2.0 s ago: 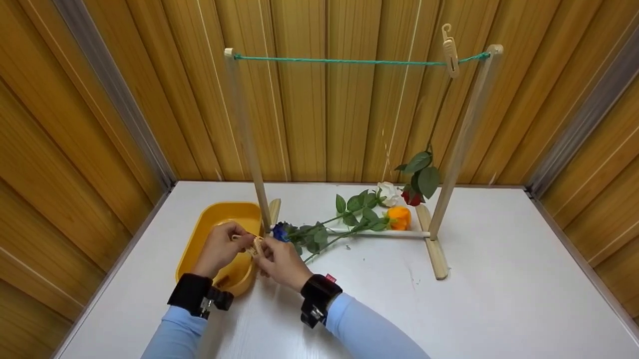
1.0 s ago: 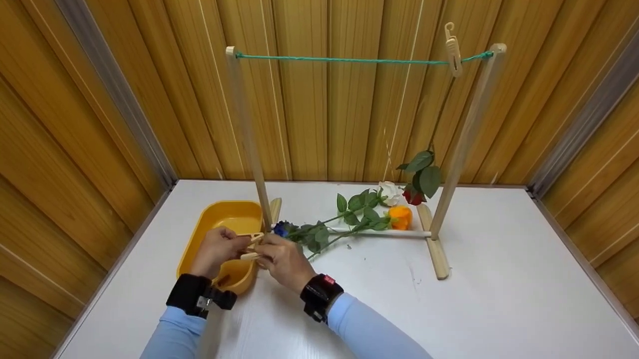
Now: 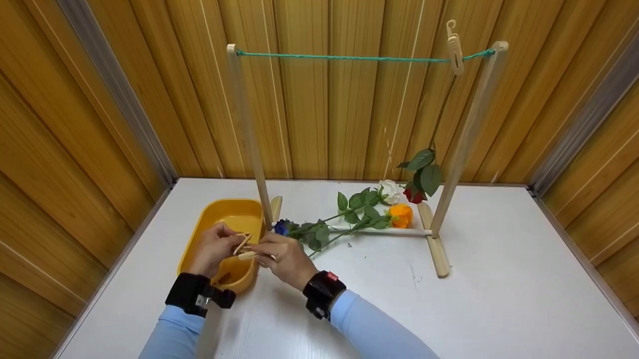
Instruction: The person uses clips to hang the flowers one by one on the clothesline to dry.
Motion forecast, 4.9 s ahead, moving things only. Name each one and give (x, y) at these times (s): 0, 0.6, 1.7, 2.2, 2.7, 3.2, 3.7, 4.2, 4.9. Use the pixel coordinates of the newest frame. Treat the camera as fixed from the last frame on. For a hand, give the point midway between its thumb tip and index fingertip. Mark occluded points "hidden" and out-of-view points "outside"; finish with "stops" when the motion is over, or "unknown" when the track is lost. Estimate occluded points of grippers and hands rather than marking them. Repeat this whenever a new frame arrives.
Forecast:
beige clothespin with hook: (250, 253) (256, 242) (266, 233) (272, 233) (278, 228) (291, 228) (302, 225) (312, 231) (317, 235)
beige clothespin with hook: (242, 243) (243, 245) (234, 248) (245, 261) stops
left hand: (245, 241) (251, 237) (238, 252) (245, 239) (269, 227) (282, 219) (295, 219) (312, 229) (320, 235)
right hand: (256, 256) (265, 248) (279, 242) (283, 241) (287, 237) (296, 233) (310, 231) (323, 237) (328, 244)

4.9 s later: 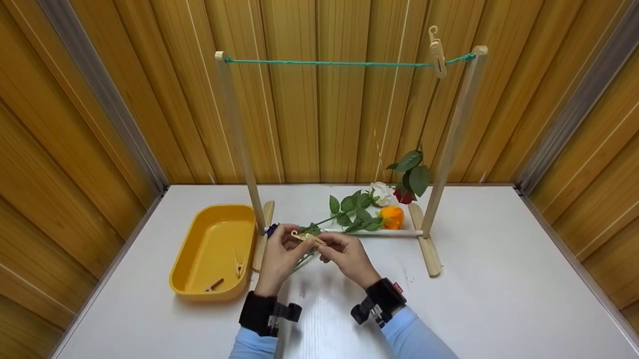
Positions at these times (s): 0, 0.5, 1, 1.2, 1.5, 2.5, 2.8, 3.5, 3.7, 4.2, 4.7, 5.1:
beige clothespin with hook: (310, 238) (308, 236) (302, 234) stops
left hand: (312, 238) (310, 233) (303, 230) stops
right hand: (321, 247) (325, 248) (346, 240) (352, 239) (353, 238) (349, 232) (345, 238) (344, 236) (341, 232) (344, 232) (359, 233) (364, 229)

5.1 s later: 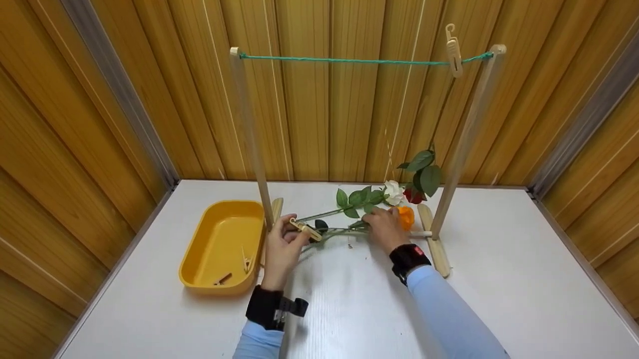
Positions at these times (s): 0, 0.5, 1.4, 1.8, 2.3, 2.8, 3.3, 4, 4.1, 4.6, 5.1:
blue rose: (321, 228) (321, 228) (332, 227) (324, 219) (323, 226) (322, 242) (324, 244) (338, 191) (344, 190) (378, 203) (367, 270)
orange rose: (369, 225) (379, 231) (401, 205) (390, 208) (384, 224) (383, 235) stops
right hand: (372, 228) (371, 231) (406, 206) (395, 205) (391, 228) (376, 233) (353, 246) (355, 213) (354, 211) (353, 217) (353, 245)

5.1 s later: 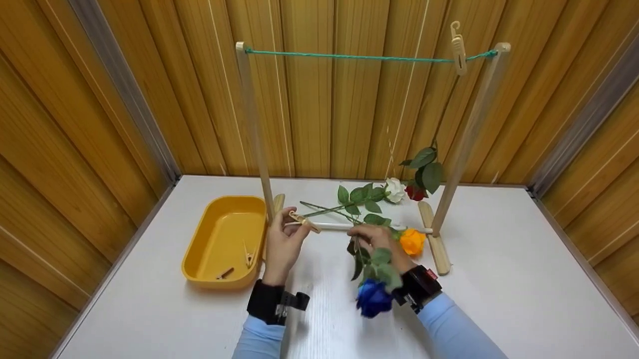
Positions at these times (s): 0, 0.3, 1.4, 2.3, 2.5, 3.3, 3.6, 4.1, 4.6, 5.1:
beige clothespin with hook: (306, 222) (304, 221) (304, 221) (306, 222) (307, 222) (309, 223) (309, 223) (310, 225) (327, 184) (360, 116)
blue rose: (368, 265) (361, 273) (367, 254) (364, 258) (364, 258) (364, 258) (363, 258) (366, 250) (381, 230) (387, 201)
left hand: (308, 219) (307, 219) (307, 219) (309, 220) (309, 220) (310, 221) (311, 222) (311, 219) (332, 179) (371, 114)
right hand: (354, 241) (358, 238) (343, 258) (357, 255) (366, 252) (381, 257) (369, 259) (370, 255) (379, 225) (390, 198)

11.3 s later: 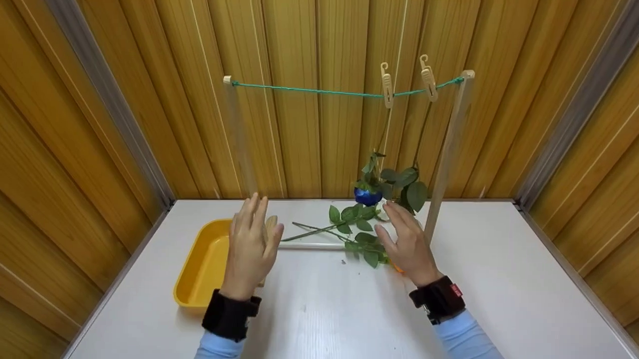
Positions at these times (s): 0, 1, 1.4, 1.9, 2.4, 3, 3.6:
left hand: (278, 215) (264, 250) (243, 264) (243, 278) (250, 285) (248, 281) (247, 265)
right hand: (385, 219) (336, 255) (303, 258) (286, 257) (273, 268) (270, 272) (275, 274)

